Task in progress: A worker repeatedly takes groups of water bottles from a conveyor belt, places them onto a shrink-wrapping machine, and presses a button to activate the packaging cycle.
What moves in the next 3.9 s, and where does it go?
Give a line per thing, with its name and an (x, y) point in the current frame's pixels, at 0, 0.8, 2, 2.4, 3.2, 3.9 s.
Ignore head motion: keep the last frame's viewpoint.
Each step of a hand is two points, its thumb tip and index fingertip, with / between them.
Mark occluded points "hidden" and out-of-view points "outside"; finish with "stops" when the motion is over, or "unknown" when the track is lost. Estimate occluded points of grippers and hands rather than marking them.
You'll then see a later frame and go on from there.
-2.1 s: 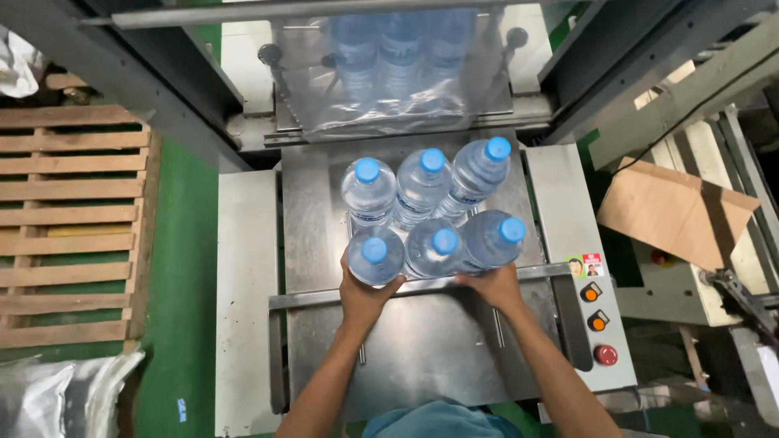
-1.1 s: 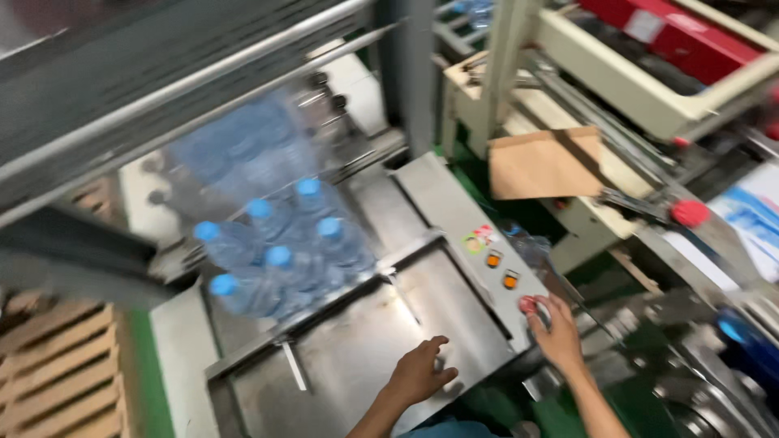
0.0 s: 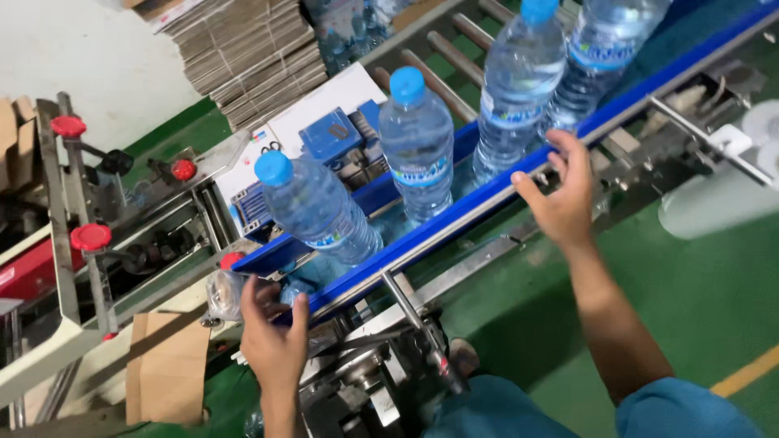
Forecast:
three blue-capped water bottles: (417, 152) (358, 185) outside outside outside outside
left hand: (301, 302)/(258, 282) (353, 245)/(271, 239) outside outside outside outside
right hand: (519, 180)/(550, 139) (397, 219)/(426, 167) outside outside outside (358, 409)/(351, 396)

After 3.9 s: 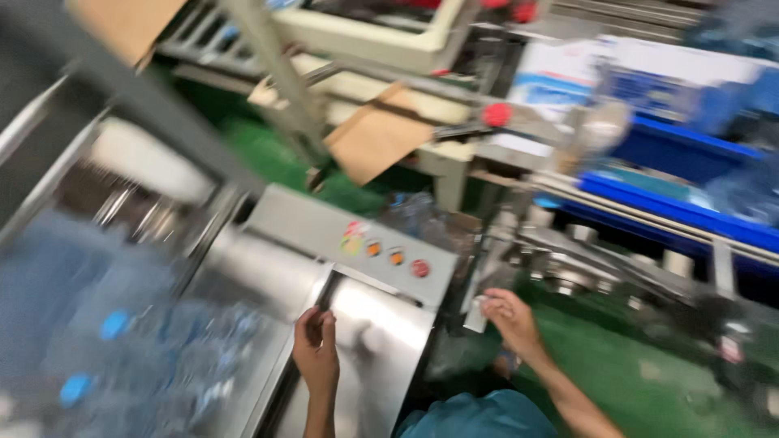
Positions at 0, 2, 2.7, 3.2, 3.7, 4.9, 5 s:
three blue-capped water bottles: hidden outside outside (582, 178) (289, 291) (194, 387) (194, 387)
left hand: (330, 328)/(320, 319) (681, 189)/(638, 121) (705, 182)/(630, 119) (620, 229)/(532, 119) (288, 358)/(215, 361) outside (353, 435)/(330, 419)
right hand: (487, 314)/(486, 301) outside (747, 189)/outside unknown

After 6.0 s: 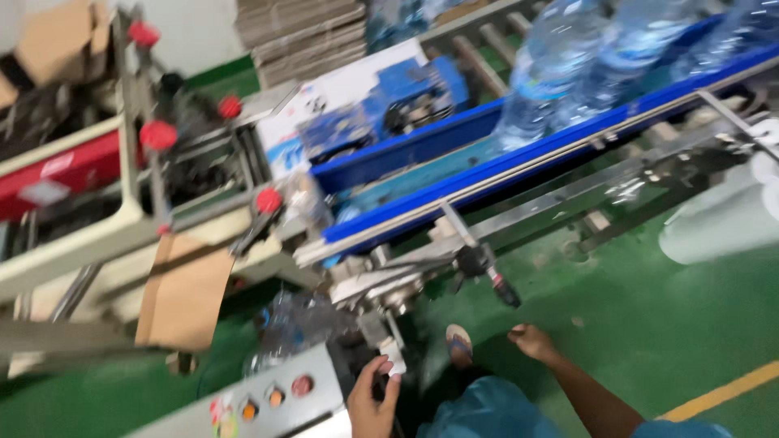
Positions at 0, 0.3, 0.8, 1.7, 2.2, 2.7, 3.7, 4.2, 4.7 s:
three blue-capped water bottles: (623, 58) (623, 58) (574, 63) (488, 90) (373, 141) outside outside outside outside
left hand: (395, 381)/(387, 364) (372, 287)/(371, 280) (383, 199)/(366, 191) (456, 152)/(391, 126) (401, 186)/(322, 145) outside outside outside (300, 422)/(290, 412)
right hand: (504, 335)/(506, 339) (613, 231)/(604, 248) (673, 33)/(745, 27) (517, 139)/(544, 121) unknown

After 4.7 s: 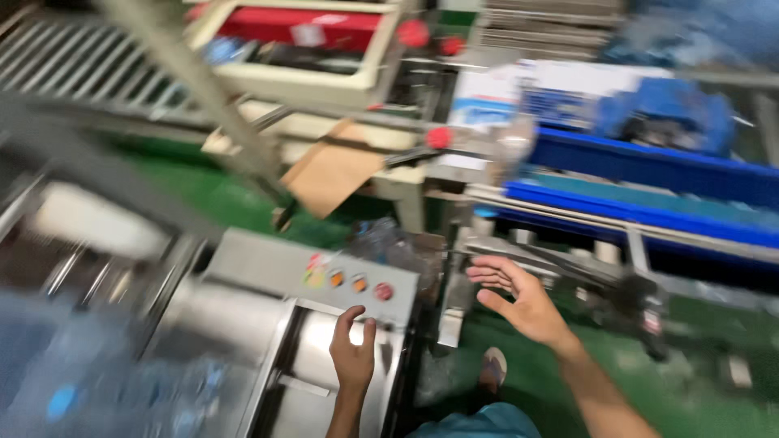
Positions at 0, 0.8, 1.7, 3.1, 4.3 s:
three blue-capped water bottles: hidden outside outside (312, 285) outside
left hand: (369, 327)/(364, 315) (515, 195)/(514, 183) (627, 215)/(597, 145) (297, 355)/(237, 331) outside
right hand: (480, 300)/(474, 269) outside (763, 223)/outside (372, 283)/(392, 240) (289, 318)/(293, 295)

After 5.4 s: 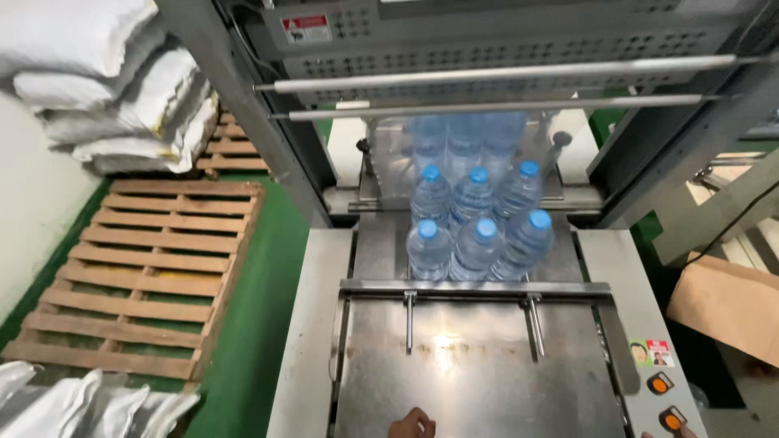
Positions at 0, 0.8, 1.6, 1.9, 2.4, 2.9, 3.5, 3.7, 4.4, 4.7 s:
left hand: (438, 420)/(429, 433) (434, 409)/(423, 423) outside/(464, 417) outside/(461, 411) outside outside outside outside outside outside

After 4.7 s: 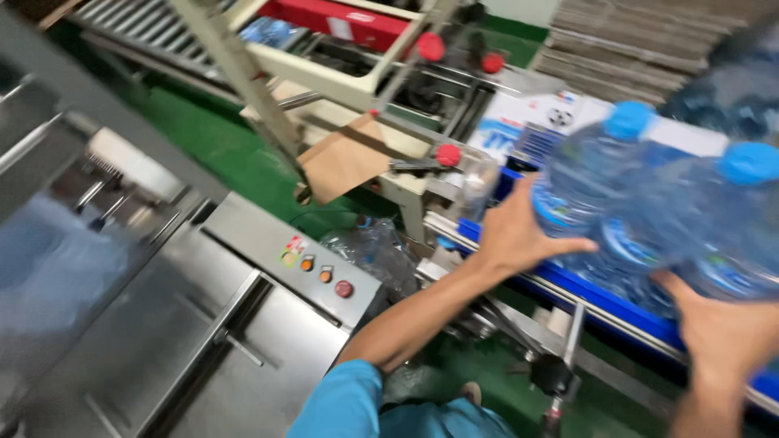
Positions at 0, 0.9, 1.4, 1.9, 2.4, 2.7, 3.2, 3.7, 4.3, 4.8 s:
three blue-capped water bottles: (667, 214) (194, 273) (106, 337) stops
three blue-capped water bottles: hidden hidden hidden hidden hidden outside outside outside outside (695, 179)
left hand: (593, 255)/(544, 176) (159, 340)/(122, 324) (117, 368)/(67, 400) (132, 371)/(71, 403) (308, 330)/(308, 320) (410, 270)/(412, 260) (519, 212)/(519, 204) (556, 224)/(553, 200) (725, 293)/(684, 205) (545, 225)/(500, 126)
right hand: (655, 266)/(740, 266) (245, 287)/(257, 245) (155, 336)/(173, 288) (187, 338)/(203, 275) (385, 331)/(389, 312) (512, 396)/(501, 341) outside outside outside (697, 262)/(715, 264)

